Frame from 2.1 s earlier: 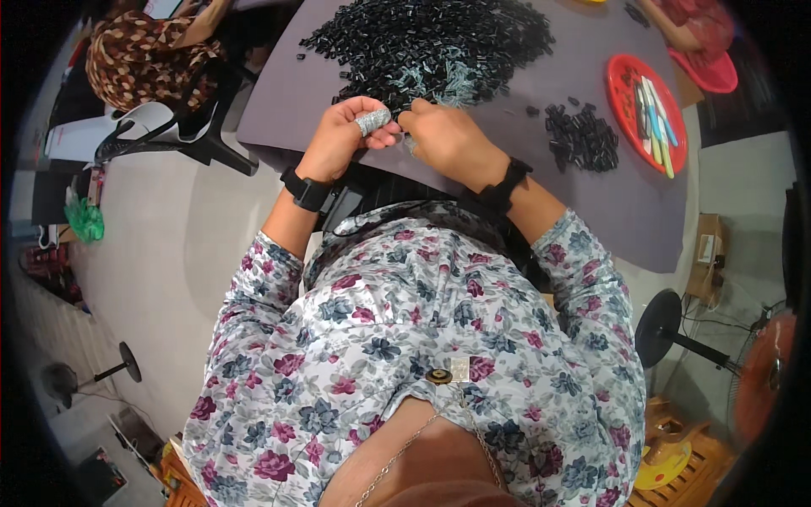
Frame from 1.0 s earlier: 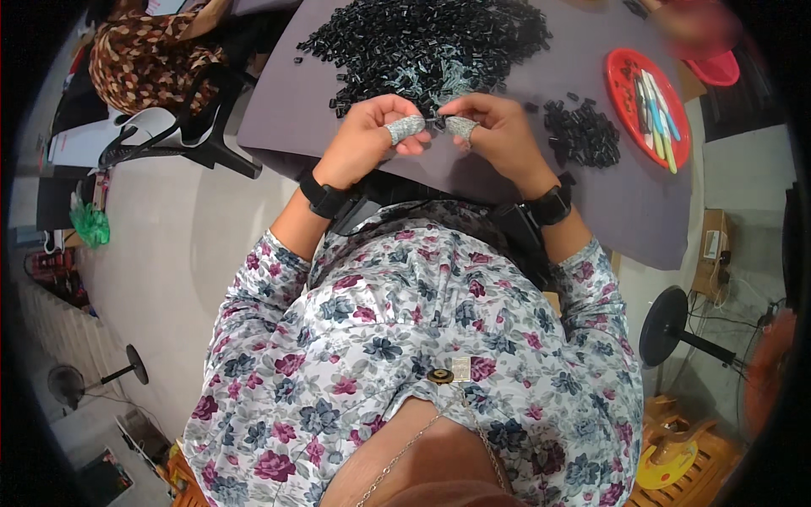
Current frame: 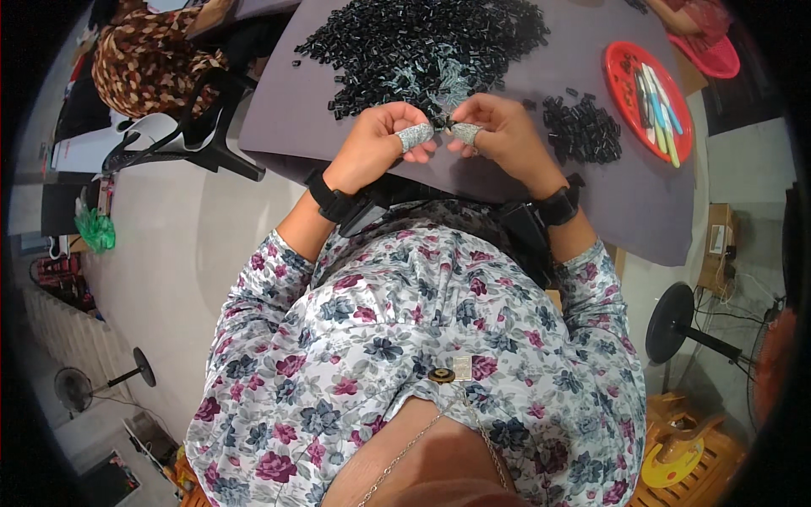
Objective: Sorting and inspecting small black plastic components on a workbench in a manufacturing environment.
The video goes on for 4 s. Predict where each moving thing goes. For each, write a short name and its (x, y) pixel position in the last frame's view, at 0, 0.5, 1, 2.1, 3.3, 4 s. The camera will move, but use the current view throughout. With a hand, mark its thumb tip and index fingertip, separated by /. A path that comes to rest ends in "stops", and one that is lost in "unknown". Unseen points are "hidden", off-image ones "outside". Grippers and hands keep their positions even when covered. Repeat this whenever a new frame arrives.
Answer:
small black plastic clip: (445, 124) (442, 130) (447, 127) (451, 131) (450, 140) (454, 158)
left hand: (424, 128)/(429, 128) (428, 133)/(434, 131) (431, 124)/(435, 127) (427, 136)/(434, 132) (429, 136)/(442, 123) (437, 157)/(455, 132)
right hand: (464, 132)/(452, 123) (456, 141)/(441, 125) (462, 137)/(449, 122) (469, 142)/(453, 125) (462, 153)/(449, 129) (461, 167)/(453, 148)

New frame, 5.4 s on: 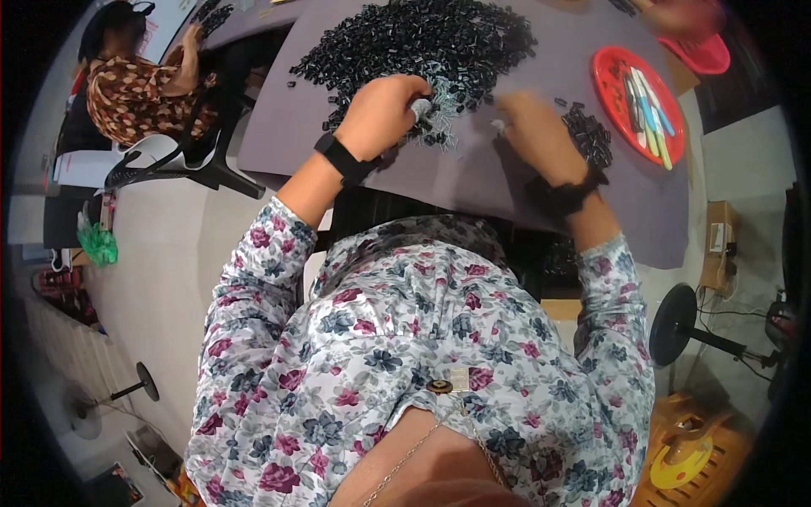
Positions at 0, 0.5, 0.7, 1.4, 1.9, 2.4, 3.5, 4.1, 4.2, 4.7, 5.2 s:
small black plastic clip: hidden hidden hidden (437, 120) (443, 123) (417, 115) hidden hidden hidden hidden hidden
left hand: (406, 109)/(425, 92) (411, 138)/(428, 128) (416, 142)/(437, 129) (424, 125)/(435, 119) (426, 126)/(439, 120) (414, 118)/(418, 111) (368, 110)/(367, 95) (366, 138)/(368, 123) (366, 139)/(373, 121) (381, 119)/(392, 98) (362, 128)/(373, 114)
right hand: (511, 120)/(509, 112) (489, 119)/(486, 110) (488, 114)/(490, 103) (472, 129)/(465, 119) (455, 135)/(448, 114) (480, 136)/(475, 122) (483, 148)/(480, 140) stops

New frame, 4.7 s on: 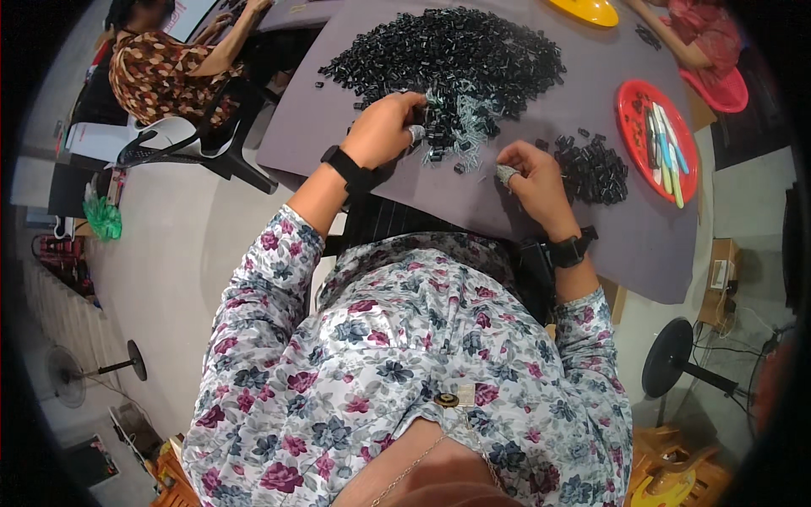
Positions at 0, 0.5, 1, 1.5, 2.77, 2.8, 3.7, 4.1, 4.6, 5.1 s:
left hand: (406, 130)/(418, 111) (385, 137)/(398, 124) (388, 134)/(404, 120) (396, 131)/(409, 120) (375, 136)/(385, 120) (374, 135)/(384, 119) (391, 128)/(404, 115) (389, 130)/(410, 112) (376, 120)/(389, 103) (389, 128)/(403, 119)

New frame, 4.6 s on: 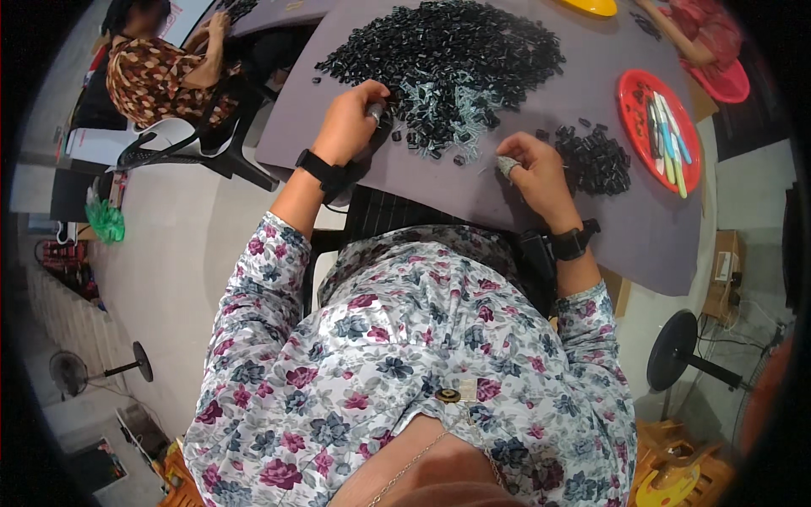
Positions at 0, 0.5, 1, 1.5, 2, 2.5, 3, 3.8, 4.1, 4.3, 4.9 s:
small black plastic clip: hidden hidden (416, 115) (455, 148) (461, 153) (465, 162) (468, 163) (472, 164) (472, 169) stops
left hand: (374, 113)/(387, 96) (388, 122)/(402, 112) (406, 117)/(413, 111) (444, 141)/(454, 133) (450, 159)/(460, 136) (446, 171)/(474, 129) (448, 177)/(493, 152) (463, 168)/(475, 137) (457, 172)/(476, 145) (452, 175)/(476, 144) (453, 177)/(478, 135)
right hand: (504, 161)/(502, 152) (504, 161)/(502, 153) (504, 160)/(500, 153) (466, 158)/(457, 147) (474, 159)/(466, 143) (478, 167)/(477, 138) (483, 179)/(475, 145) (489, 180)/(481, 148) (485, 175)/(480, 144) (484, 179)/(477, 146) (485, 179)/(481, 151)

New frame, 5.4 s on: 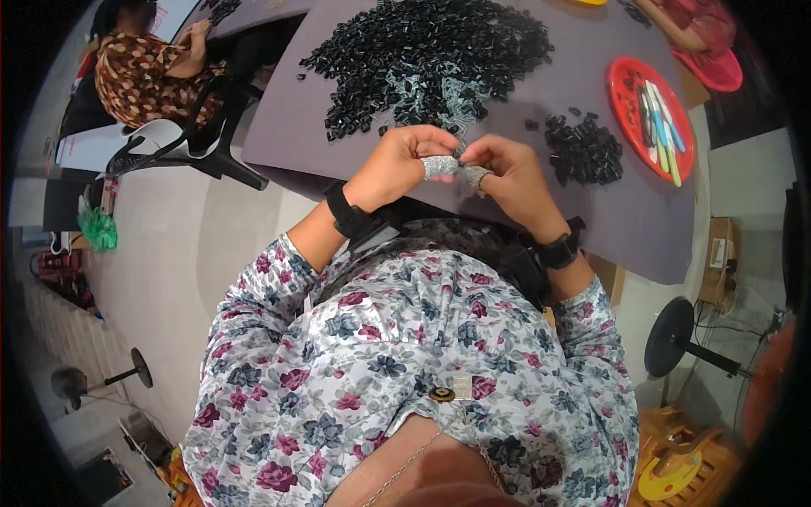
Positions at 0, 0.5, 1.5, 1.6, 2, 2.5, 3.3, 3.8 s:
small black plastic clip: (460, 162) (454, 168) (430, 144) (430, 144) (432, 145) (453, 154) (450, 151) (455, 157)
left hand: (439, 166)/(457, 147) (440, 170)/(451, 167) (419, 145)/(427, 144) (420, 146)/(427, 144) (422, 145)/(429, 143) (439, 157)/(448, 153) stops
right hand: (475, 177)/(463, 161) (463, 177)/(455, 158) (463, 136)/(455, 121) (459, 137)/(456, 125) (471, 145)/(461, 134) (469, 160)/(457, 148) (476, 156)/(469, 144) (467, 157)/(465, 147)

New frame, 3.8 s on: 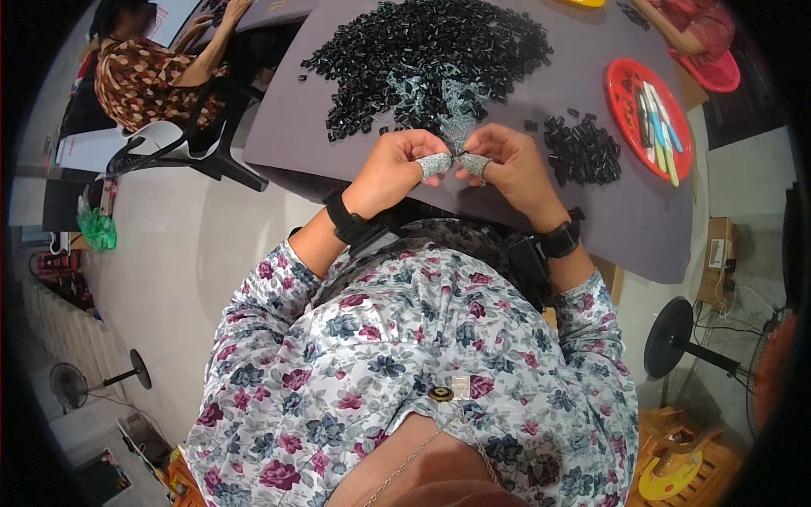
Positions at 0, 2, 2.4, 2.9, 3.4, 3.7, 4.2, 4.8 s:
small black plastic clip: (455, 158) (462, 183) hidden hidden hidden hidden hidden hidden
left hand: (441, 160)/(448, 157) (450, 184)/(468, 157) (446, 205)/(471, 170) (420, 137)/(429, 125) (426, 156)/(442, 148) (419, 153)/(438, 141) (400, 145)/(418, 130) (386, 145)/(409, 125)
right hand: (467, 158)/(465, 148) (468, 195)/(465, 176) (463, 209)/(466, 198) (532, 155)/(537, 140) (548, 135)/(539, 127) (484, 170)/(477, 159) (493, 167)/(490, 156) (509, 171)/(497, 157)

